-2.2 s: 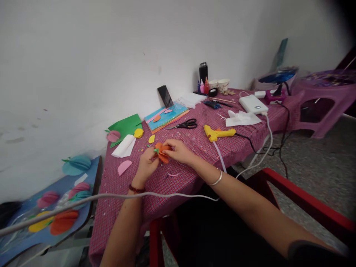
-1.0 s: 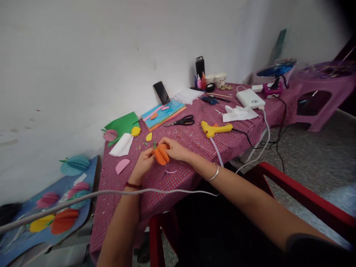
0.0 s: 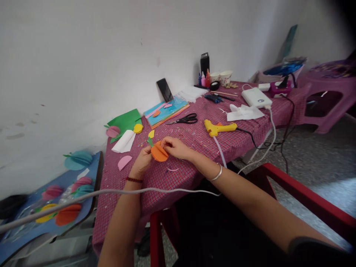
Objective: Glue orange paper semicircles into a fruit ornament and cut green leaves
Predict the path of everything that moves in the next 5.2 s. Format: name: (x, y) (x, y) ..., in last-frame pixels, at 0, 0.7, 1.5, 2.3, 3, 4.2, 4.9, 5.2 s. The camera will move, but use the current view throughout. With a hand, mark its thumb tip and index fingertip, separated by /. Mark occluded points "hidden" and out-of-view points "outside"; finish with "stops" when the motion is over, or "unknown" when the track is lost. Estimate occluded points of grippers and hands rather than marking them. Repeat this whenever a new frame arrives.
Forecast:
orange paper fruit ornament with green leaf: (159, 151) (162, 148) (157, 143) (158, 144) (158, 143) (159, 143) stops
left hand: (160, 152)/(160, 150) (162, 149)/(157, 155) (152, 142)/(154, 149) (153, 143)/(156, 147) (152, 144)/(154, 149) (157, 150)/(161, 147) (160, 148)/(159, 154) (158, 146)/(155, 155)
right hand: (163, 147)/(162, 149) (162, 146)/(163, 149) (163, 142)/(161, 136) (161, 147)/(161, 147) (164, 142)/(164, 145) stops

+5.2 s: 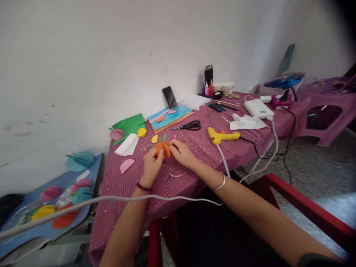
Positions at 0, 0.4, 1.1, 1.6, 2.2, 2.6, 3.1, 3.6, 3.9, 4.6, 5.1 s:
orange paper fruit ornament with green leaf: (164, 150) (165, 148) (161, 144) (156, 144) (154, 144) (159, 147) (165, 149) (160, 147) (161, 147) stops
left hand: (162, 151)/(159, 159) (165, 153)/(163, 159) (159, 149)/(161, 151) (155, 149)/(157, 149) (153, 150)/(156, 150) (155, 152)/(159, 150) (160, 153)/(164, 152) (159, 149)/(160, 146) (159, 149)/(160, 147) (158, 149)/(158, 153) (160, 149)/(160, 152)
right hand: (170, 147)/(169, 151) (168, 147)/(170, 153) (165, 153)/(165, 153) (165, 158)/(161, 151) (168, 155)/(161, 152) (171, 148)/(168, 134) (173, 148)/(162, 139) (172, 145)/(170, 142) (166, 151)/(168, 147) (171, 150)/(169, 151) (168, 146)/(172, 150)

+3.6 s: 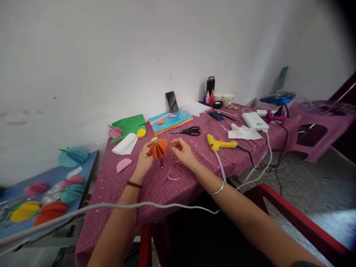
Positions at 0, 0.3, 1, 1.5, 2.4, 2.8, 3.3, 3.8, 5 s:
right hand: (172, 148)/(170, 144) (167, 153)/(168, 150) (171, 152)/(169, 153) (169, 148)/(172, 152) (168, 152)/(173, 156) (170, 154)/(165, 154) (171, 153)/(166, 154) (165, 162)/(163, 155) (170, 148)/(172, 154)

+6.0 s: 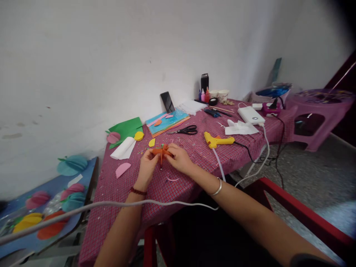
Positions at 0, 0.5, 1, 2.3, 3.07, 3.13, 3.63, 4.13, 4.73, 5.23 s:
left hand: (161, 154)/(157, 152) (159, 153)/(161, 154) (158, 154)/(160, 154) (162, 155)/(162, 156) (163, 152)/(162, 149) (165, 154)/(162, 149) (169, 160)/(162, 153) (164, 155)/(161, 148) (159, 151)/(161, 149) (165, 155)/(164, 151)
right hand: (166, 155)/(168, 159) (166, 154)/(168, 158) (171, 148)/(169, 151) (165, 151)/(166, 155) (163, 155)/(167, 155) (164, 155)/(167, 155) (163, 158)/(166, 157) (163, 152)/(165, 146) (165, 152)/(163, 147) (167, 154)/(167, 154)

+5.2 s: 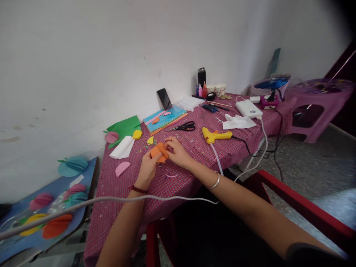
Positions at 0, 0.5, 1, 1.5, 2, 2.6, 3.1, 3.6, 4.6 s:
orange paper fruit ornament with green leaf: (160, 153) (161, 160) (160, 153) (159, 153) (157, 154) (158, 151) (164, 146) (164, 149) (162, 154)
left hand: (163, 152)/(162, 148) (161, 156)/(162, 157) (159, 150)/(161, 152) (156, 151)/(159, 150) (154, 151)/(157, 149) (157, 151)/(158, 154) (153, 156)/(154, 156) (148, 152)/(149, 152) (159, 155)/(162, 155)
right hand: (165, 152)/(165, 151) (162, 153)/(165, 155) (166, 145)/(165, 148) (159, 160)/(161, 151) (160, 156)/(160, 151) (164, 152)/(165, 152) (166, 149)/(165, 150) (167, 149)/(167, 154) (165, 153)/(164, 155)

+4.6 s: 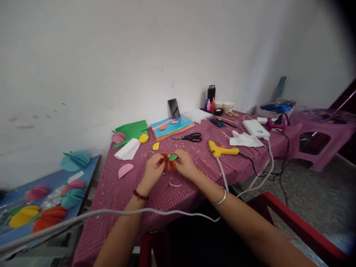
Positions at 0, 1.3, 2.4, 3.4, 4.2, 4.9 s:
left hand: (165, 161)/(168, 162) (161, 156)/(159, 156) (167, 162)/(165, 166) (168, 160)/(166, 163) (164, 161)/(165, 161) (164, 158)/(164, 158)
right hand: (171, 160)/(170, 162) (172, 157)/(173, 159) (170, 160)/(173, 164) (173, 155)/(174, 155) (174, 156)/(171, 156) (175, 157)/(171, 158)

